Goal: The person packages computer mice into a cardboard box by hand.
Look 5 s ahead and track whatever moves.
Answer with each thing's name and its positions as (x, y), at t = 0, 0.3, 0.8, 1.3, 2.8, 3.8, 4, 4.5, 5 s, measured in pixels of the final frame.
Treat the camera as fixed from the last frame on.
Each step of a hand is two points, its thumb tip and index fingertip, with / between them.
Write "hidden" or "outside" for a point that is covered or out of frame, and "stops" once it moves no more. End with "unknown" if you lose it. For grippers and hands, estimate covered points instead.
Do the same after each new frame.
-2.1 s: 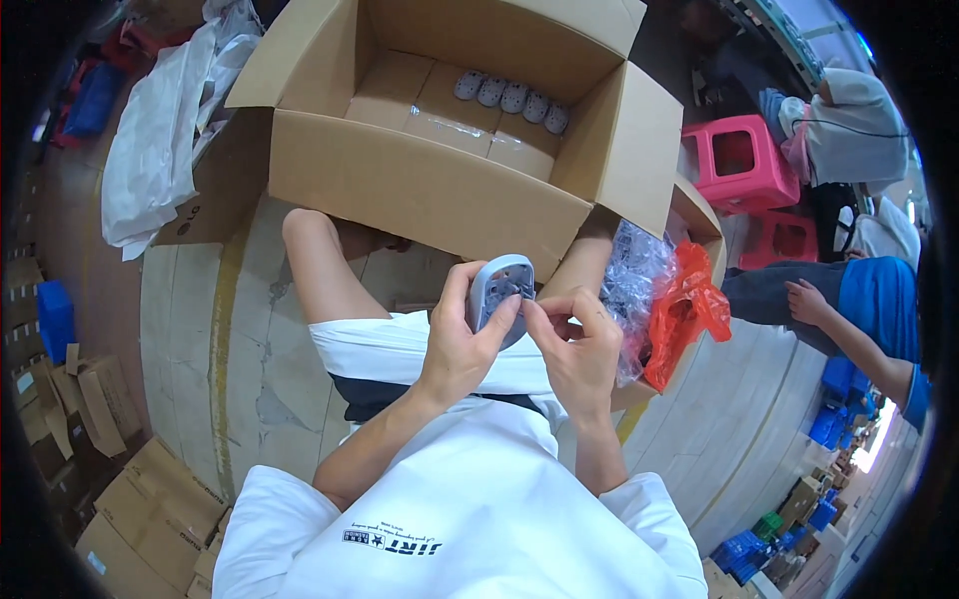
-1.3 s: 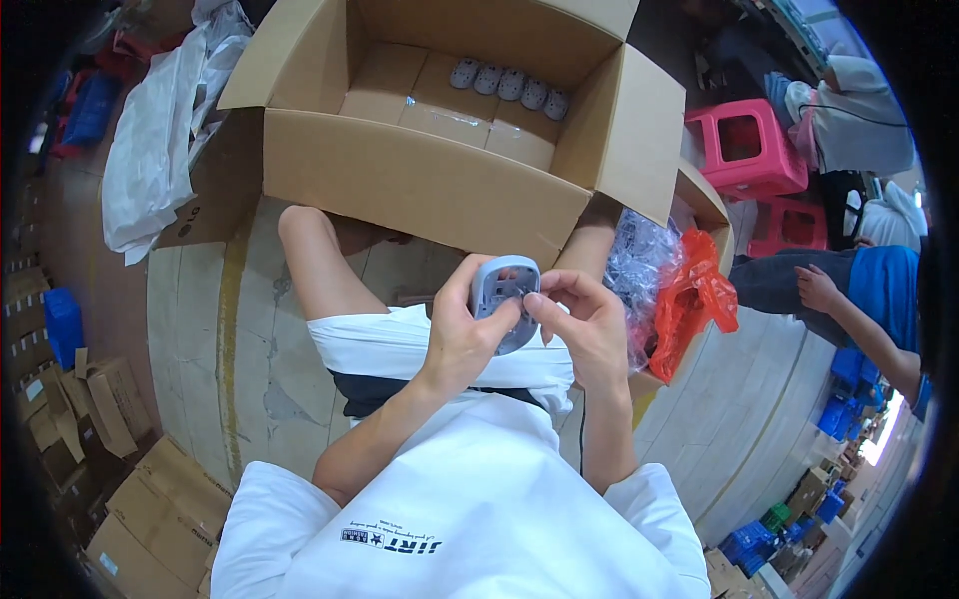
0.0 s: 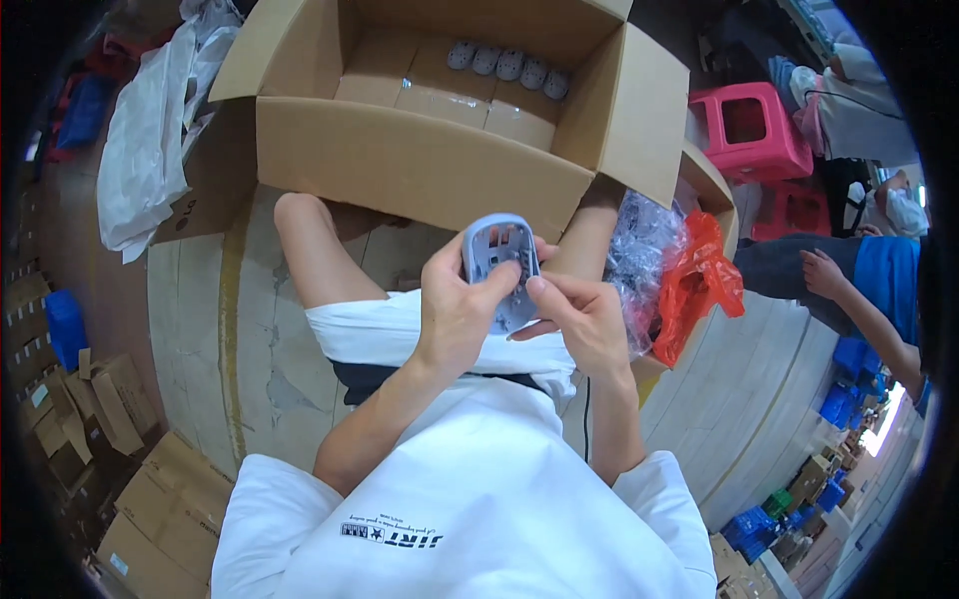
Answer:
light blue mouse shell: (501, 271) (513, 281) (557, 265) (584, 251) (530, 276) (517, 235) (519, 231) (476, 82) (432, 62)
left hand: (516, 276)/(522, 248) (528, 283)/(537, 252) (545, 274)/(549, 246) (553, 266)/(555, 241) (496, 317)/(537, 245) (513, 262)/(522, 212) (514, 249)/(518, 205) (473, 72)/(476, 63) (435, 76)/(419, 56)
right hand: (533, 293)/(517, 286) (546, 292)/(525, 289) (618, 296)/(613, 290) (615, 292)/(615, 291) (539, 299)/(538, 288) (535, 247)/(545, 220) (522, 239)/(528, 212) (517, 148)/(528, 131) (489, 174)/(498, 165)

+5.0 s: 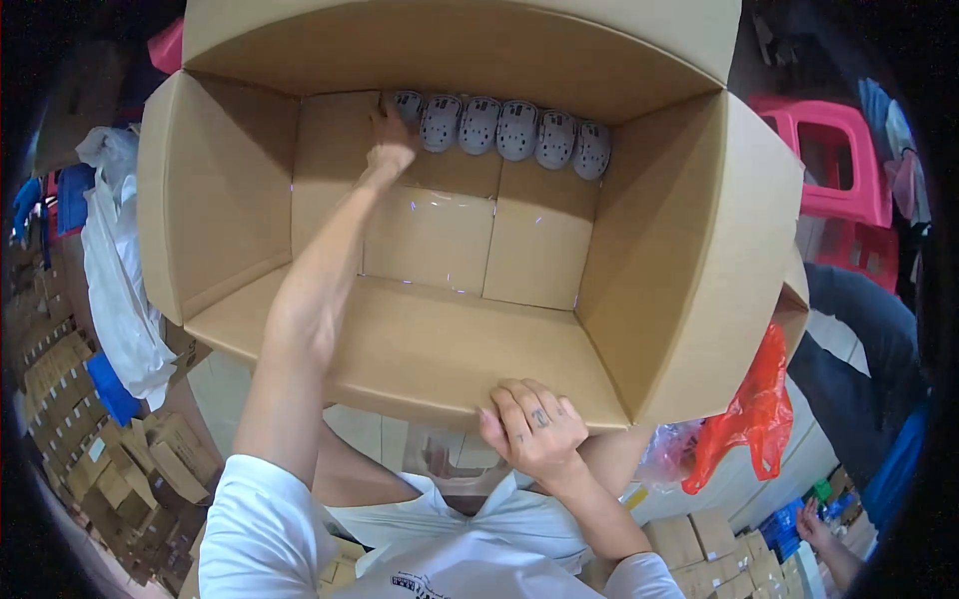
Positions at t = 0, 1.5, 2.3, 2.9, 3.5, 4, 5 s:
light blue mouse shell: (405, 114) (401, 136) stops
light blue mouse shell: hidden (761, 386) (590, 517) (574, 508) (541, 556) (481, 597) (483, 598)
left hand: (414, 133)/(386, 106) (685, 458)/(674, 460) (573, 491)/(603, 486) (554, 483)/(602, 475) (554, 566)/(563, 529) outside/(495, 585) outside/(497, 585)
right hand: (488, 398)/(500, 387) (765, 393)/(773, 380) (728, 430)/(731, 413) (752, 412)/(759, 384) (637, 536)/(647, 520) outside/(523, 598) outside

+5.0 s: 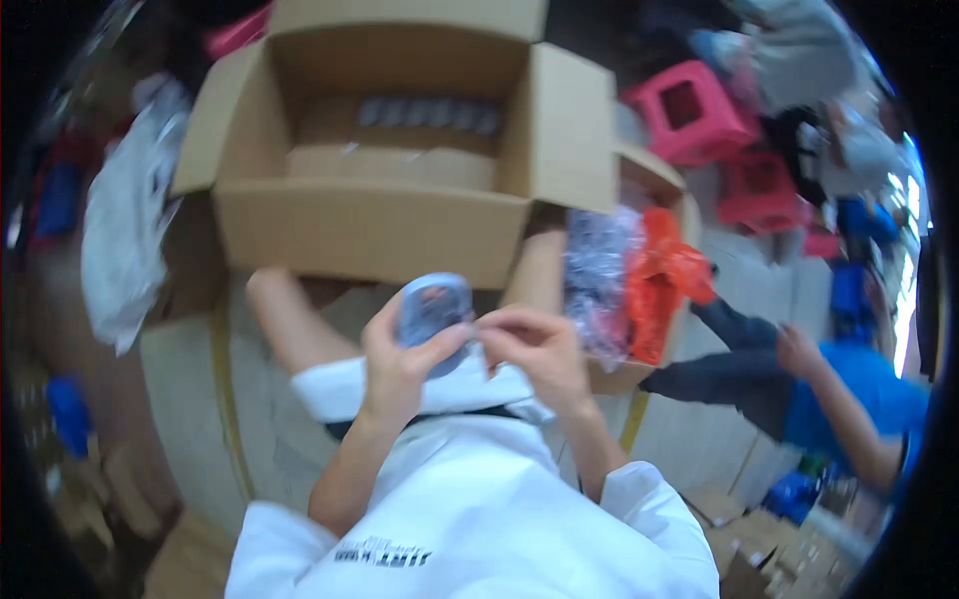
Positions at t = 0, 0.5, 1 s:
light blue mouse shell: (435, 320) (441, 308) (457, 314)
left hand: (458, 334)/(444, 296) (446, 334)/(431, 273) (457, 373)/(451, 283)
right hand: (481, 337)/(474, 330) (496, 321)/(490, 320) (472, 332)/(479, 328)

